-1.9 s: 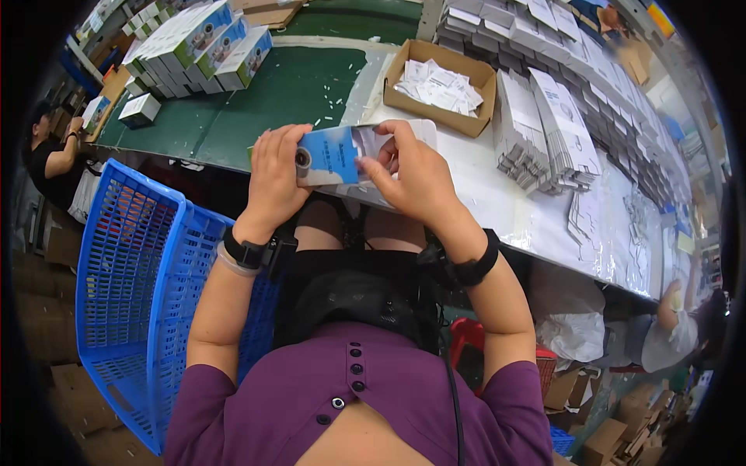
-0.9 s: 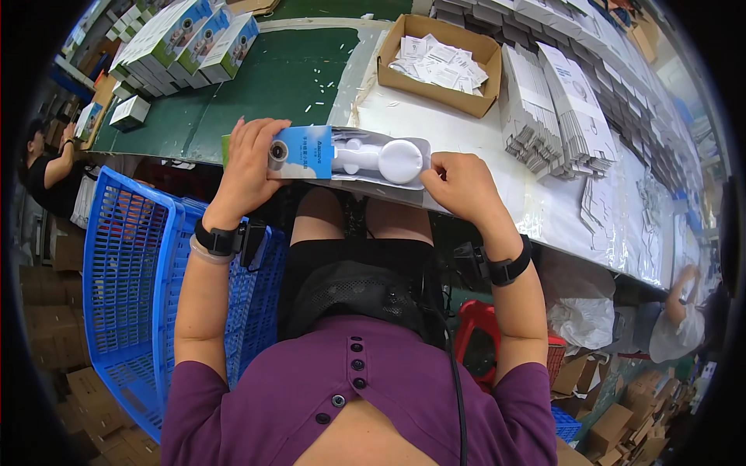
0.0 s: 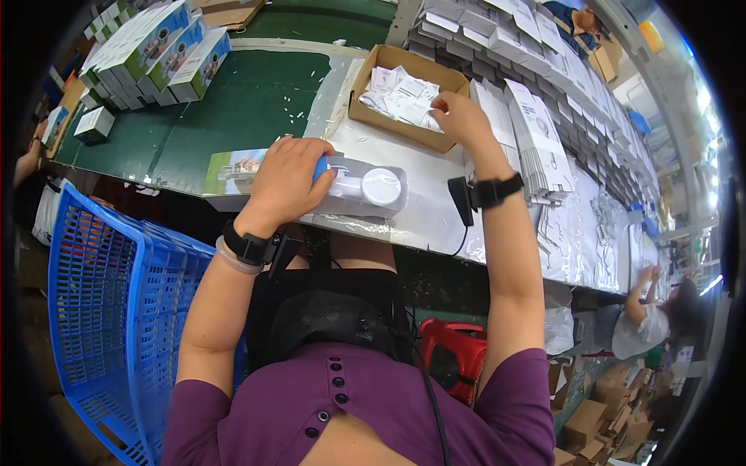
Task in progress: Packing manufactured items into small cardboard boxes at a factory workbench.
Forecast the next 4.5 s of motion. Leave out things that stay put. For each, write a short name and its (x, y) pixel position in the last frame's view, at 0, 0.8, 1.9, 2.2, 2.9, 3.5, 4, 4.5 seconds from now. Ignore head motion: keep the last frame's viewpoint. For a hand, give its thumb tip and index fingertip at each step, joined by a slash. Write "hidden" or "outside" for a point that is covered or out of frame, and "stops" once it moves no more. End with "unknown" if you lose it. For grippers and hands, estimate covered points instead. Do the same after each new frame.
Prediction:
blue and white product box: (266, 178) (266, 181) (263, 181) (263, 183) (270, 181) (280, 92) (313, 142) (318, 147)
clear tray with white device: (364, 188) (364, 188) (364, 188) (364, 188) (368, 188) (283, 81) (319, 113) hidden
small folded paper leaflet: hidden (431, 87) (356, 177) (357, 194) hidden hidden hidden hidden
left hand: (330, 173)/(327, 154) (333, 175)/(330, 156) (328, 181)/(326, 156) (327, 189)/(328, 160) (306, 197)/(292, 142) (313, 136)/(247, 91) (260, 102)/(270, 86) (307, 116)/(302, 87)
right hand: (429, 112)/(438, 106) (439, 94)/(442, 95) (377, 181)/(378, 173) (382, 198)/(381, 190) (396, 209)/(398, 160) (409, 102)/(440, 47) (360, 97)/(330, 84) (331, 113)/(327, 83)

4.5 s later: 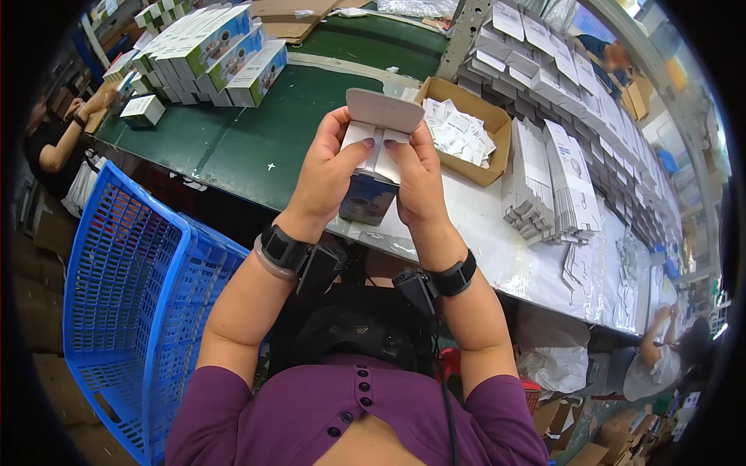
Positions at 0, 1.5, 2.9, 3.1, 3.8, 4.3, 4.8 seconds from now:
blue and white product box: (374, 169) (368, 187) (406, 188) (396, 186) (368, 190) (388, 195) (384, 203)
left hand: (368, 139)/(363, 111) (373, 170)/(360, 141) (104, 231)/(127, 192) (101, 227)/(124, 186) (298, 111)/(318, 93) (372, 156)/(386, 129) (365, 154)/(367, 157)
right hand: (389, 139)/(387, 112) (392, 132)/(401, 126) (423, 110)/(415, 87) (412, 114)/(405, 87) (384, 128)/(371, 108) (410, 161)/(394, 131) (407, 189)/(386, 155)

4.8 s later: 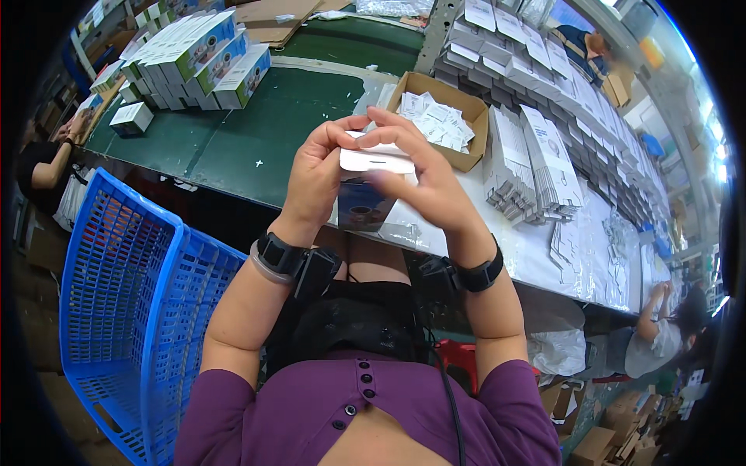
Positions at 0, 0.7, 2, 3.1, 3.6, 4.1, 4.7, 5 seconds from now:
blue and white product box: (371, 184) (367, 186) (359, 186) (362, 184) (367, 187) (326, 158) (202, 129) (158, 123)
left hand: (350, 141)/(352, 144) (341, 156)/(350, 132) (334, 161)/(337, 120) (361, 173)/(356, 125) (368, 203)/(357, 141) (320, 184)/(318, 135) (304, 191)/(298, 184) (292, 195)/(287, 180)
right hand: (391, 167)/(370, 139) (378, 175)/(361, 149) (342, 227)/(339, 145) (343, 221)/(350, 139) (371, 190)/(356, 160) (361, 197)/(372, 151) (213, 151)/(234, 115) (226, 160)/(230, 130)

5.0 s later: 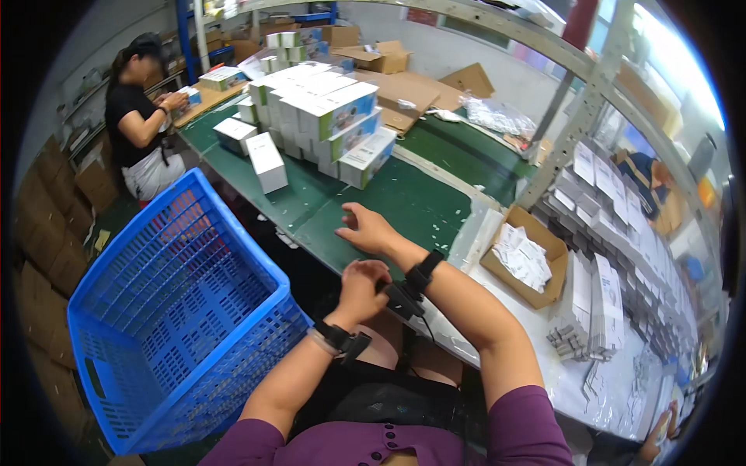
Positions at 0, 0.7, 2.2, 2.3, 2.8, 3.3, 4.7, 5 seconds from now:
blue and white product box: hidden hidden (451, 296) (450, 297) (471, 304) (419, 253) hidden (368, 304)
clear tray with white device: hidden hidden hidden hidden hidden (445, 244) hidden (391, 292)
left hand: (387, 289)/(387, 274) (317, 100)/(323, 105) (414, 276)/(407, 269) (410, 279)/(399, 269) (461, 327)/(490, 281) (412, 280)/(407, 226) unknown
right hand: (336, 233)/(346, 204) (426, 329)/(451, 293) (467, 331)/(486, 307) (471, 328)/(490, 307) (490, 339)/(493, 326) (500, 352)/(532, 336) (423, 338)/(426, 312) (414, 361)/(406, 340)

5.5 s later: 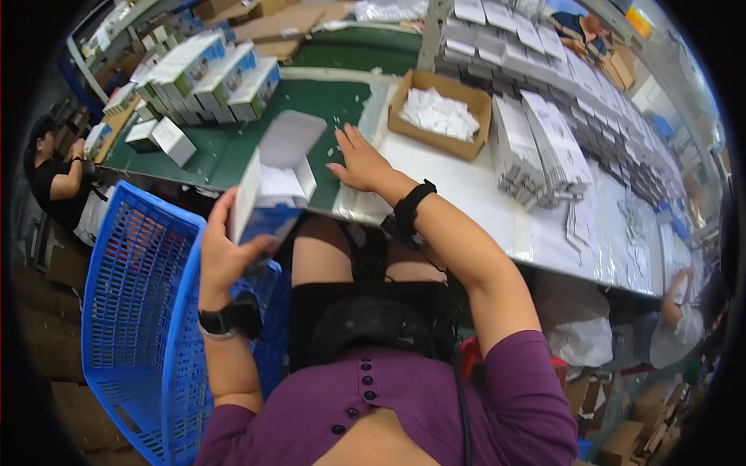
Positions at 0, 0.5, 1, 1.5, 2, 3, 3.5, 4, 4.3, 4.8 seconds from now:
blue and white product box: (268, 204) (276, 210) (291, 199) (324, 195) (364, 207) (355, 192) (320, 184) (338, 183) stops
clear tray with white device: (281, 184) (292, 194) (309, 180) (352, 191) (412, 195) (414, 197) (411, 205) (422, 196) stops
left hand: (272, 239)/(241, 189) (283, 247)/(252, 198) (294, 232)/(268, 183) (320, 228)/(311, 168) (374, 208)/(373, 165) (390, 221)/(405, 169) (350, 221)/(370, 166) (386, 220)/(395, 163) (396, 216)/(401, 160) (394, 216)/(396, 160)
right hand: (331, 165)/(336, 136) (334, 226)/(326, 199) (364, 253)/(348, 234) (392, 235)/(383, 211) (412, 207)/(412, 187) (412, 198)/(412, 212) (454, 213)/(449, 231) (466, 190)/(469, 202) (455, 125)/(463, 116) (454, 114)/(461, 121)

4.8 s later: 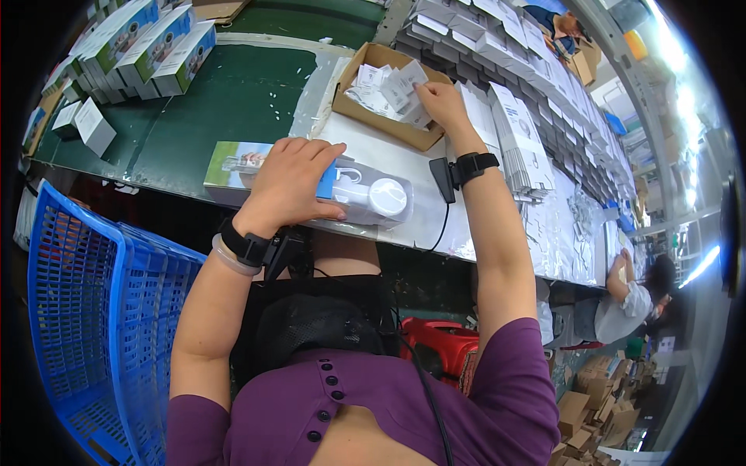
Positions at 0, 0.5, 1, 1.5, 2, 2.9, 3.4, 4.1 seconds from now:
blue and white product box: (270, 172) (273, 172) (272, 170) (276, 174) (279, 167) (341, 127) (334, 152) (320, 152)
small folded paper leaflet: (403, 85) (405, 111) (362, 199) (363, 207) hidden hidden hidden hidden
left hand: (336, 212)/(342, 146) (339, 209)/(345, 148) (340, 213)/(346, 147) (340, 214)/(346, 150) (335, 205)/(350, 143) (332, 118)/(303, 79) (305, 92)/(322, 77) (304, 97)/(313, 77)
right hand: (410, 93)/(417, 101) (414, 119)/(408, 120) (383, 199)/(386, 194) (383, 207)/(386, 203) (391, 218)/(392, 189) (366, 124)/(380, 91) (369, 108)/(355, 84) (340, 102)/(345, 98)

